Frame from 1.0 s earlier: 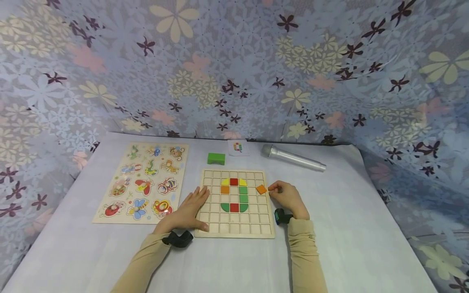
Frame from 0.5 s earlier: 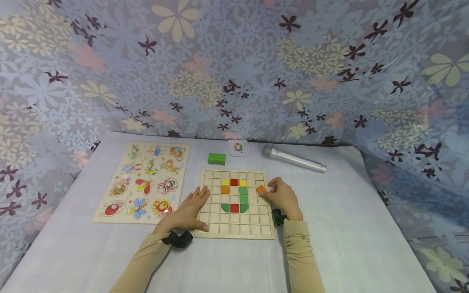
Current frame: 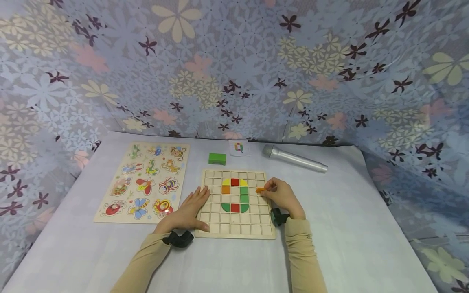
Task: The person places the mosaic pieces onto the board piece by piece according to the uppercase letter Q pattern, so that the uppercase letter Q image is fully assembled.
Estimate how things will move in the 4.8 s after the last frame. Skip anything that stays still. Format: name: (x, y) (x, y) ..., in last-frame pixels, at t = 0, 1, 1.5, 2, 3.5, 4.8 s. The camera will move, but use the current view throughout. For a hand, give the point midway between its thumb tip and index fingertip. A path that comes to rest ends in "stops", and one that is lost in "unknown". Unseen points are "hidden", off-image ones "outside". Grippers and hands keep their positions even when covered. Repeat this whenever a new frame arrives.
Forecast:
orange square mosaic tile: (260, 190) (225, 199) stops
blue semicircle mosaic tile: hidden (278, 221) (278, 221) (278, 221) (279, 209) (246, 217)
right hand: (269, 190) (232, 199) (244, 190) (294, 212) (282, 211) (252, 219)

